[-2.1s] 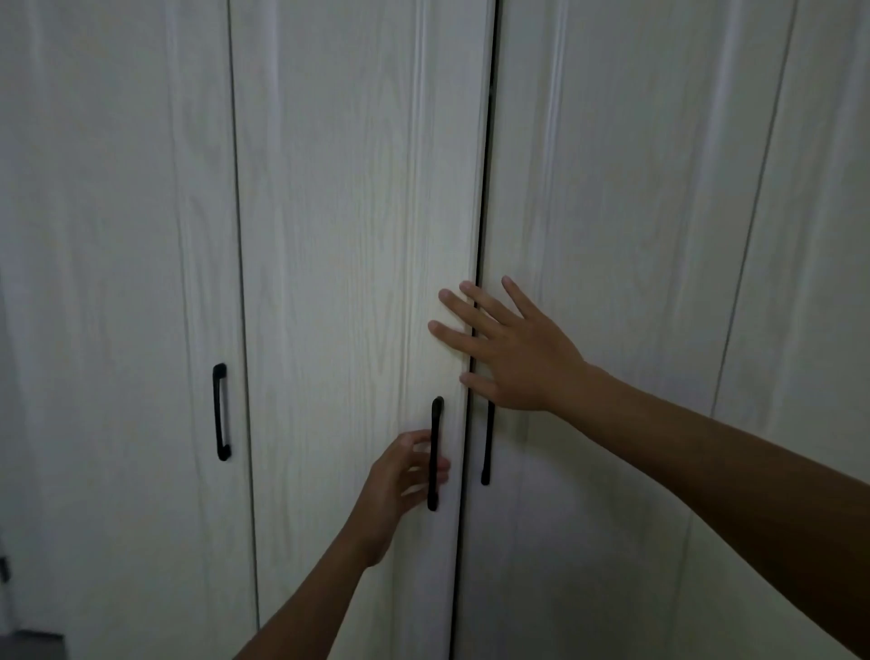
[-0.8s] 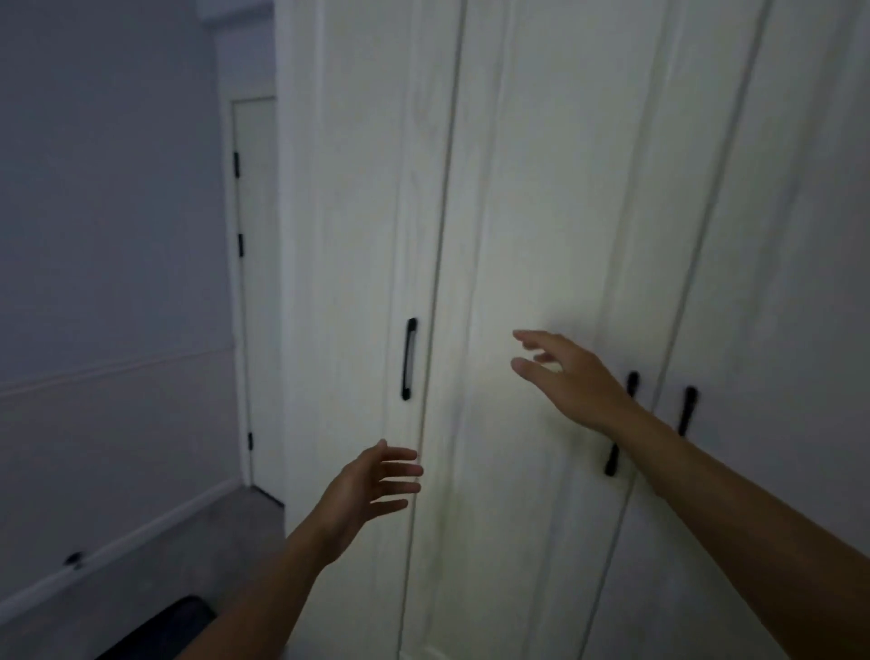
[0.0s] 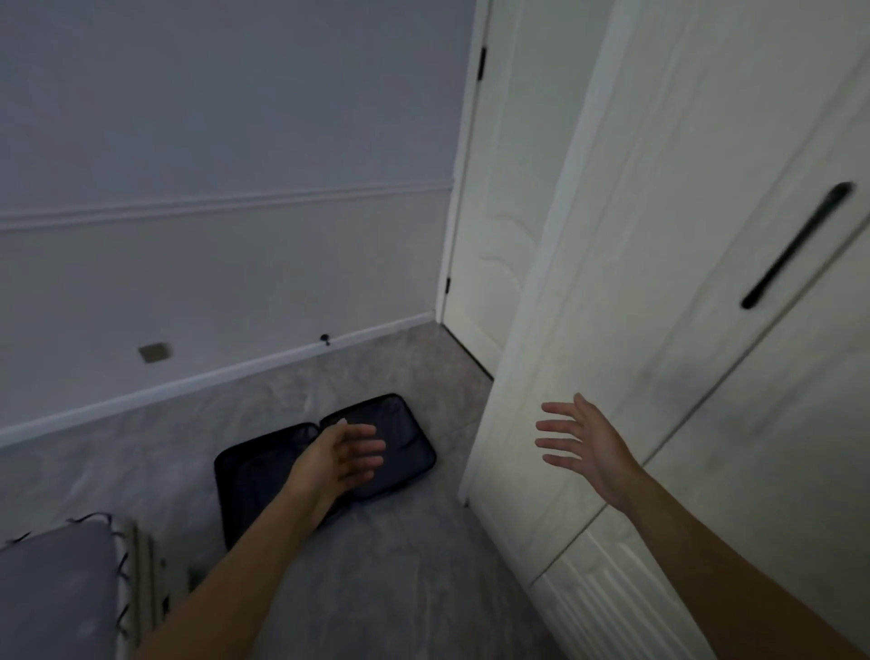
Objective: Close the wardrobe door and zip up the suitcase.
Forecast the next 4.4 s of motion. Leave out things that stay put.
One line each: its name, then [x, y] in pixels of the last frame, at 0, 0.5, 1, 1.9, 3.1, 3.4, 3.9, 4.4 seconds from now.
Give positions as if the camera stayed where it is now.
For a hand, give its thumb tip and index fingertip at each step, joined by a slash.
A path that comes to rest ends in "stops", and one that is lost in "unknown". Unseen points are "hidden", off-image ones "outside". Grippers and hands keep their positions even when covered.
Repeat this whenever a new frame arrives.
blue hard-shell suitcase: [324, 460] [324, 460] [324, 460] [324, 460] [333, 447] [340, 418] [344, 390] [313, 391]
left hand: [345, 426]/[374, 438] [333, 408]/[354, 417] [283, 403]/[303, 407] [331, 382]/[339, 386] [370, 453]/[374, 456] [374, 417]/[379, 415] [370, 365]/[380, 368] [307, 373]/[317, 380]
right hand: [575, 397]/[543, 412] [499, 362]/[472, 385] [443, 353]/[423, 379] [426, 340]/[420, 361] [423, 441]/[422, 442] [416, 415]/[417, 414] [390, 404]/[390, 397] [363, 382]/[356, 388]

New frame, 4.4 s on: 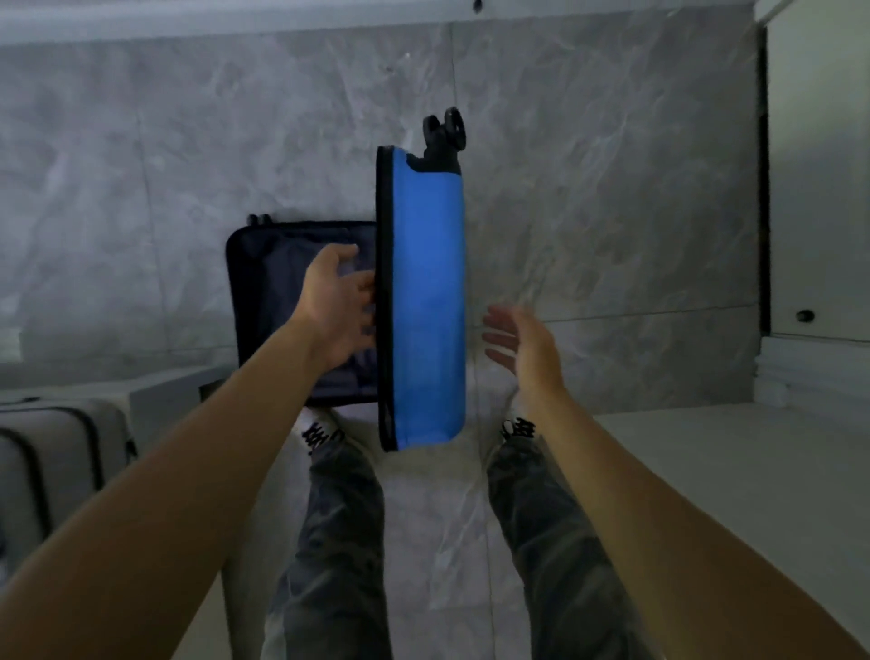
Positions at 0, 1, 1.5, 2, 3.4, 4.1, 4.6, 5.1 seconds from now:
blue hard-shell suitcase: [374, 306] [276, 302] [291, 305] [264, 309] [297, 294] [305, 284] [316, 287] [319, 279]
left hand: [363, 253]/[388, 288] [169, 302]/[206, 308] [199, 312]/[226, 310] [138, 301]/[181, 308] [207, 266]/[226, 271] [284, 208]/[293, 210] [314, 220]/[321, 220] [337, 221]/[340, 222]
right hand: [510, 309]/[488, 313] [270, 334]/[271, 316] [273, 338]/[272, 324] [262, 307]/[273, 295] [389, 243]/[376, 256] [395, 243]/[388, 260] [393, 263]/[391, 273] [404, 252]/[400, 249]

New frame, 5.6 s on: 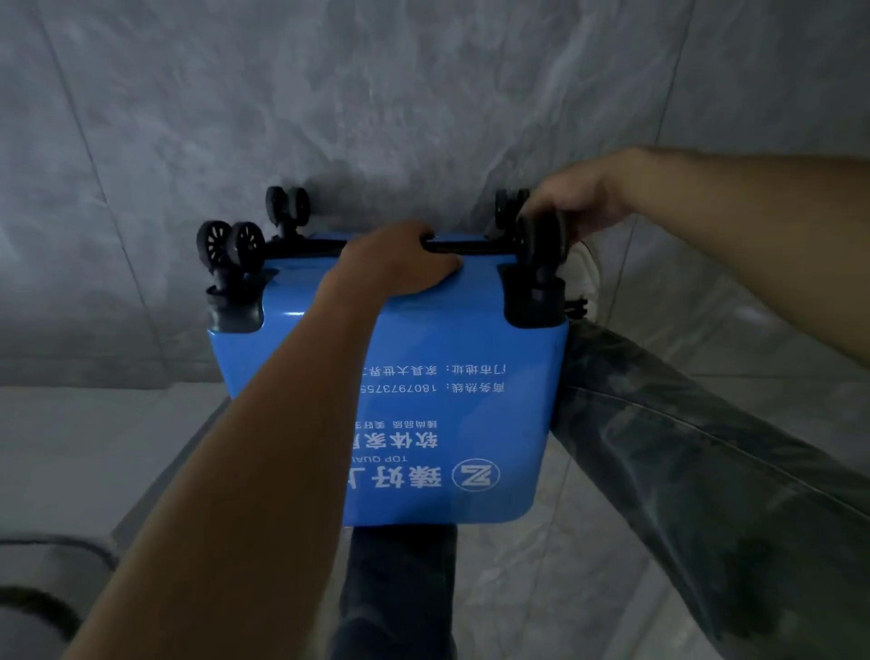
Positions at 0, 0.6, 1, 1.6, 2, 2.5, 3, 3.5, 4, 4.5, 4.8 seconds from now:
blue hard-shell suitcase: [401, 374] [393, 387] [392, 391] [357, 415] [374, 406] [347, 419] [330, 419] [327, 443] [333, 457] [351, 446] [349, 447]
left hand: [461, 257]/[432, 240] [378, 268]/[353, 263] [381, 266]/[340, 267] [172, 331]/[186, 313] [221, 344]/[238, 320] [218, 345]/[240, 330] [204, 342]/[248, 330] [263, 448]/[272, 430] [282, 476]/[283, 461] [307, 499]/[327, 472] [325, 484]/[344, 467]
right hand: [521, 230]/[523, 242] [461, 233]/[461, 245] [405, 233]/[405, 248] [367, 240]/[365, 255] [368, 240]/[366, 256] [280, 243]/[271, 260] [222, 269]/[217, 279] [228, 309]/[231, 316] [248, 369]/[251, 377] [269, 432]/[278, 438] [264, 429]/[267, 439]

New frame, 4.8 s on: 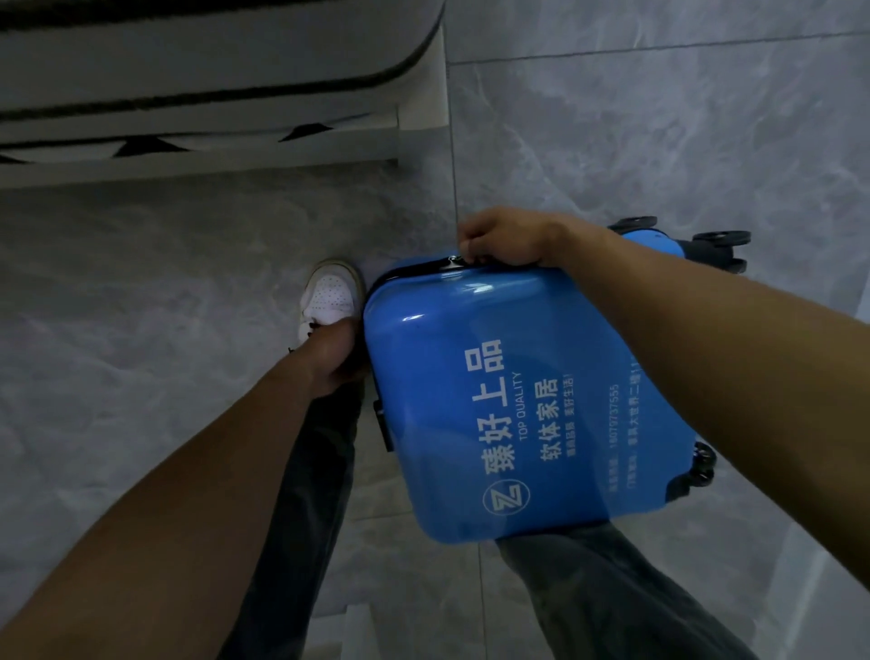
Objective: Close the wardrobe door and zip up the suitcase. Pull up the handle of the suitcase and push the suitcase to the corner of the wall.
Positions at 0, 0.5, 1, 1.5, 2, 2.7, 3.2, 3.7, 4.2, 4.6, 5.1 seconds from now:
blue hard-shell suitcase: [527, 385] [645, 398] [779, 452] outside outside outside outside outside outside outside outside
left hand: [374, 319]/[386, 330] [485, 328]/[495, 346] [657, 410]/[647, 405] outside outside outside outside outside outside outside outside
right hand: [471, 255]/[472, 266] [650, 226]/[652, 245] [857, 175]/[862, 190] outside outside outside outside outside [722, 659]/outside [699, 628]/[694, 616] outside

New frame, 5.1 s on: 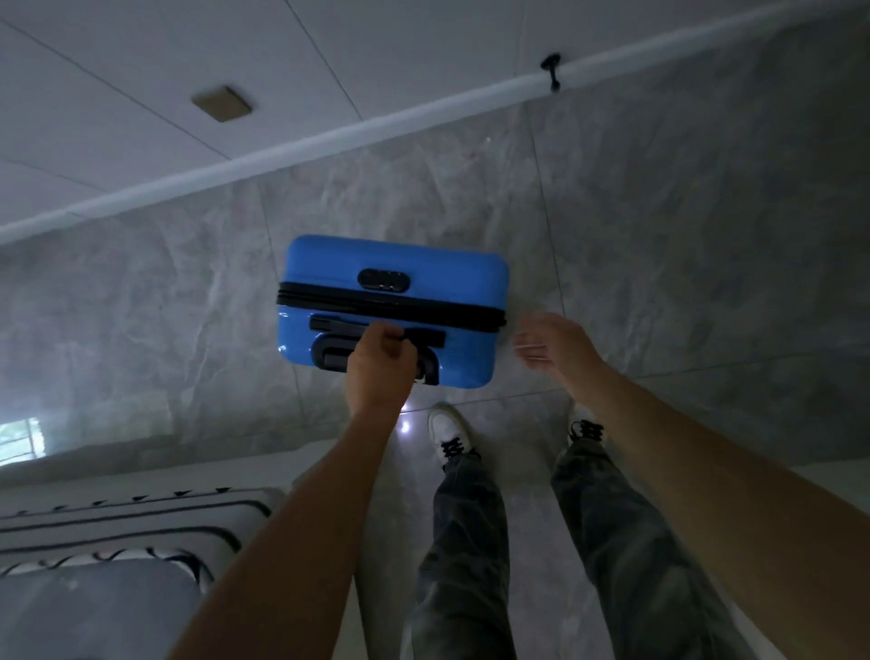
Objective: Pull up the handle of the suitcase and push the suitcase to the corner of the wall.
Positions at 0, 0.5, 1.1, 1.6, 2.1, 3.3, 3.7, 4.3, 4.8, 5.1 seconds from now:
blue hard-shell suitcase: [391, 310] [377, 311] [372, 306] [345, 314] [278, 378] [194, 467] [207, 400] [258, 233] [149, 217] [62, 229]
left hand: [405, 343]/[402, 335] [367, 368]/[373, 369] [372, 365]/[371, 357] [333, 363]/[333, 355] [233, 369]/[243, 353] [87, 449]/[123, 367] [80, 364]/[125, 336] [95, 296]/[131, 260] [132, 280]/[122, 255] [84, 246]/outside
right hand: [521, 325]/[516, 329] [442, 367]/[432, 335] [453, 382]/[432, 331] [412, 393]/[395, 336] [339, 408]/[330, 367] [229, 466]/[233, 392] [249, 382]/[256, 336] [281, 196]/[240, 199] [186, 103]/[171, 125] [76, 78]/[41, 85]

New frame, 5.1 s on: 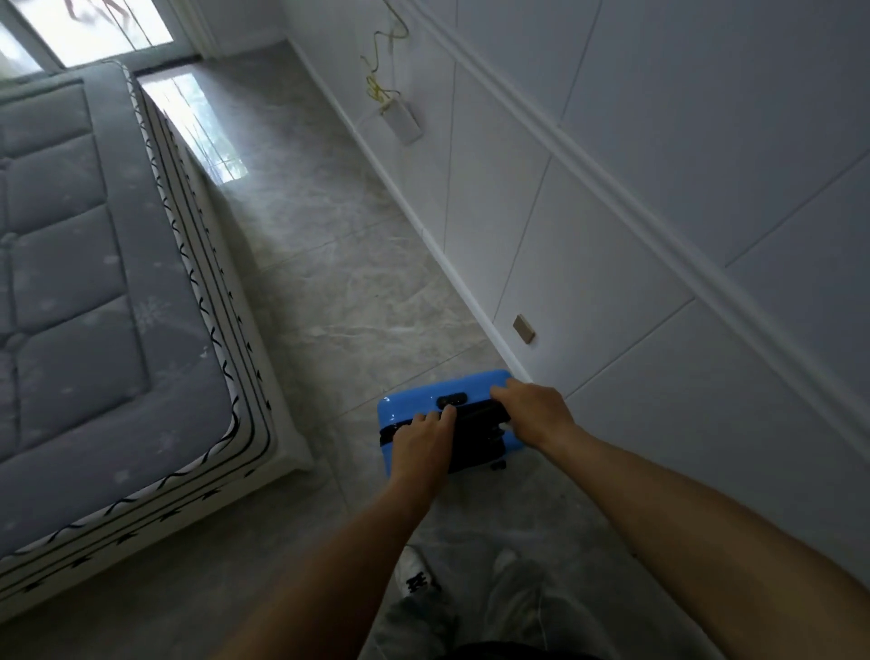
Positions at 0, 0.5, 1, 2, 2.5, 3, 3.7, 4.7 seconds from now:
blue hard-shell suitcase: [449, 423] [450, 372] [425, 311] [356, 171] [330, 113] [294, 75] [244, 35] outside
left hand: [445, 439]/[447, 401] [422, 391]/[428, 366] [408, 314]/[409, 294] [319, 159]/[323, 144] [291, 113]/[292, 96] [259, 68]/[260, 56] [210, 25]/[216, 20] outside
right hand: [508, 417]/[500, 401] [488, 340]/[463, 327] [462, 276]/[440, 268] [375, 139]/[359, 133] [340, 88]/[325, 83] [312, 55]/[296, 47] [264, 18]/[251, 10] outside

